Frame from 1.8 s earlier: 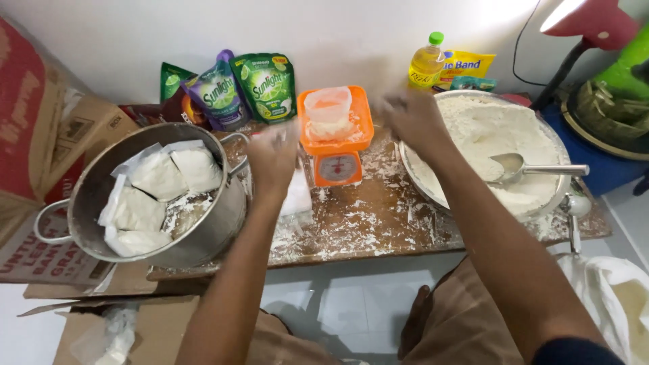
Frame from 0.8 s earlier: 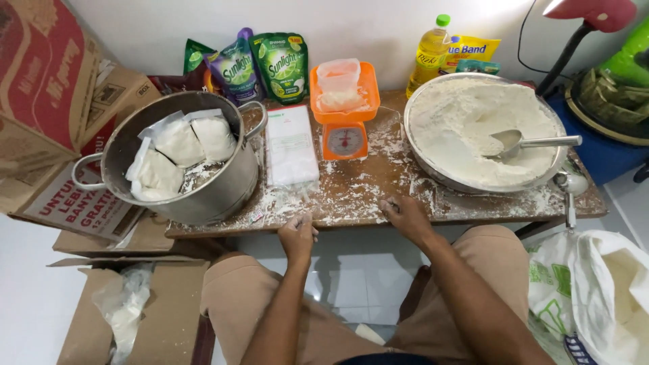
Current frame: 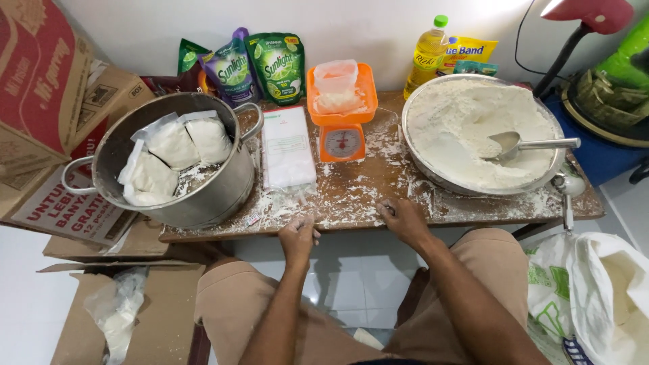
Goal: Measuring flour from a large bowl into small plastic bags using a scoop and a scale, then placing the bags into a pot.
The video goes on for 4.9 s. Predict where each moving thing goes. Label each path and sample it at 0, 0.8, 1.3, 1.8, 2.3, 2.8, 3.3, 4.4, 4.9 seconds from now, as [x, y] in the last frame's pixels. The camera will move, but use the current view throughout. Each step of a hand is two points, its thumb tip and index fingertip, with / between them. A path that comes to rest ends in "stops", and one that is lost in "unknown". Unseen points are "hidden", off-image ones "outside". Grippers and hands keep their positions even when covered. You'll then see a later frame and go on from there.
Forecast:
small clear plastic bag of flour: [336, 86] [337, 85] [334, 89] [334, 81] [382, 60] [463, 128] [468, 151] [467, 151] [474, 148]
metal flour scoop: [516, 145] [516, 145] [516, 145] [516, 145] [516, 145] [516, 145] [516, 145] [498, 153] [529, 121]
left hand: [311, 217]/[315, 222] [314, 76]/[310, 85] [317, 77]/[317, 81] [318, 70]/[316, 71] [360, 45]/[358, 63] [448, 107]/[445, 111] [452, 135]/[446, 139] [453, 131]/[453, 139] [459, 127]/[462, 133]
right hand: [378, 212]/[381, 211] [359, 69]/[363, 79] [348, 72]/[350, 81] [350, 66]/[349, 75] [407, 43]/[398, 54] [487, 115]/[485, 113] [496, 126]/[490, 131] [510, 144]/[516, 156] [559, 117]/[559, 134]

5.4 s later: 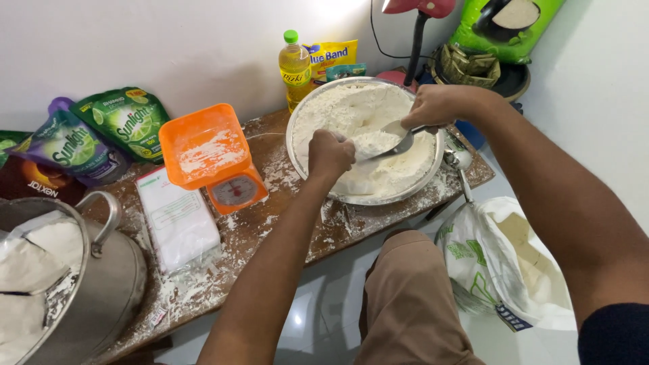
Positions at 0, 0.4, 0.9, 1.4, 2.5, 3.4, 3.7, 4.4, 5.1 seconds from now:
small clear plastic bag of flour: [357, 174] [357, 177] [354, 171] [353, 166] [350, 173] [352, 166] [350, 162] [363, 139] [369, 141]
metal flour scoop: [393, 143] [386, 145] [366, 140] [363, 125] [361, 141] [390, 152] stops
left hand: [346, 149]/[352, 150] [341, 154]/[344, 160] [335, 151]/[333, 156] [328, 148]/[325, 158] [330, 150]/[331, 165] [333, 150]/[336, 153] [325, 159]/[331, 156] [336, 130]/[335, 122] [342, 127]/[340, 125]
right hand: [400, 124]/[421, 134] [388, 129]/[402, 128] [347, 135]/[345, 106] [368, 103]/[370, 100] [371, 134]/[376, 118] [372, 152]/[378, 161] [362, 153]/[371, 165] [383, 125]/[387, 137] [389, 124]/[394, 140]

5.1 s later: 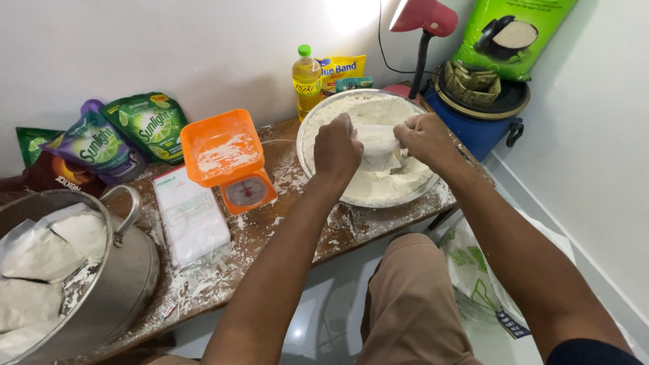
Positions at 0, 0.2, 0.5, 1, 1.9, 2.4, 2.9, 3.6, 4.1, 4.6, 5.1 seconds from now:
small clear plastic bag of flour: [377, 147] [379, 136] [374, 128] [285, 106] [205, 140] [213, 147] stops
left hand: [353, 133]/[351, 131] [354, 123]/[351, 123] [348, 113]/[345, 113] [246, 87]/[249, 97] [167, 138]/[164, 144] [181, 144]/[186, 146] [180, 144]/[185, 141] [162, 146]/[170, 153] [229, 262]/[234, 269] [236, 264]/[244, 276] [236, 264]/[244, 278]
right hand: [396, 132]/[400, 147] [401, 124]/[405, 141] [394, 111]/[398, 129] [306, 77]/[310, 97] [219, 113]/[225, 126] [226, 124]/[234, 131] [226, 123]/[235, 130] [225, 124]/[240, 133] [285, 221]/[291, 229] [294, 234]/[295, 234] [293, 234]/[292, 232]

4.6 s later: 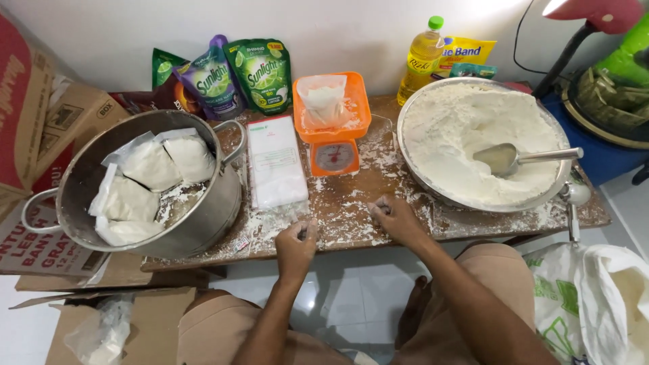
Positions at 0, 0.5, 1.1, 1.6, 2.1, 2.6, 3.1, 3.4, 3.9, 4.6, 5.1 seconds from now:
left hand: [315, 223]/[319, 235] [315, 222]/[318, 238] [314, 222]/[319, 236] [314, 222]/[317, 236] [314, 223]/[318, 237] [314, 222]/[318, 237] [316, 225]/[319, 238] [315, 225]/[319, 237] [292, 115]/[300, 130] [310, 89]/[301, 95] [304, 83]/[293, 87]
right hand: [372, 210]/[371, 211] [370, 210]/[369, 208] [372, 213]/[370, 211] [371, 213]/[369, 211] [371, 214]/[369, 211] [370, 215]/[368, 212] [369, 216]/[369, 215] [373, 211]/[370, 207] [358, 96]/[361, 99] [339, 68]/[341, 92] [334, 78]/[333, 81]

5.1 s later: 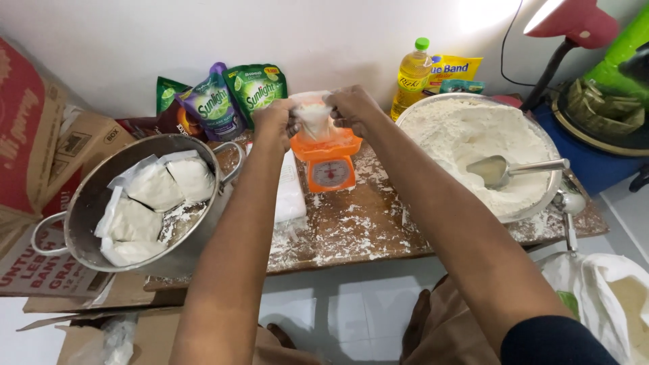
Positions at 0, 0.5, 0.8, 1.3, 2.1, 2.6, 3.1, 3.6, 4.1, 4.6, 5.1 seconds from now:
small clear plastic bag of flour: [312, 117] [324, 96] [398, 99] [453, 170] [452, 178] [456, 178] [458, 176] [462, 175] [463, 174] [460, 173] [458, 171]
metal flour scoop: [505, 169] [505, 169] [505, 169] [505, 169] [505, 169] [505, 169] [505, 169] [500, 169] [496, 169] [545, 113] [493, 127]
left hand: [298, 104]/[289, 108] [307, 76]/[301, 81] [381, 76]/[376, 88] [439, 151]/[432, 154] [449, 169]/[441, 163] [449, 160]/[441, 156] [463, 163]/[443, 161] [452, 158]/[446, 162] [452, 156]/[448, 161] [454, 153]/[453, 164] [449, 151]/[447, 156]
right hand: [326, 99]/[326, 101] [338, 73]/[334, 79] [416, 76]/[414, 82] [475, 153]/[471, 156] [467, 166]/[468, 163] [478, 160]/[475, 153] [483, 167]/[474, 161] [496, 145]/[501, 144] [503, 173]/[512, 171] [562, 113]/[583, 108] [507, 131]/[512, 131]

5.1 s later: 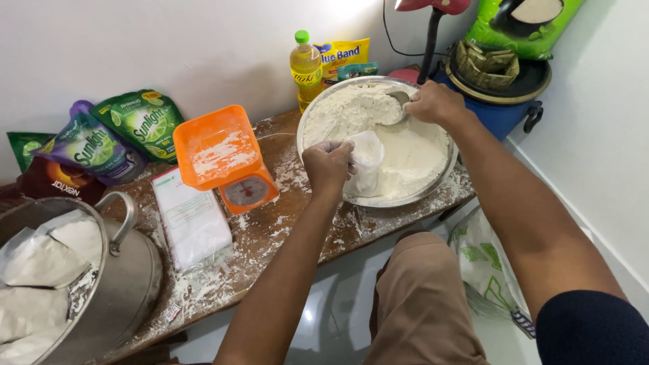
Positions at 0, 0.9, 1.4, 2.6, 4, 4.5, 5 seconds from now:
metal flour scoop: [393, 106] [411, 123] [393, 137] [384, 126] [401, 150] [402, 167] [402, 167]
right hand: [406, 108]/[413, 106] [433, 113]/[429, 112] [401, 122]/[419, 121] [398, 113]/[406, 101] [404, 150]/[417, 146] [383, 151]/[390, 161] [386, 150]/[399, 162]

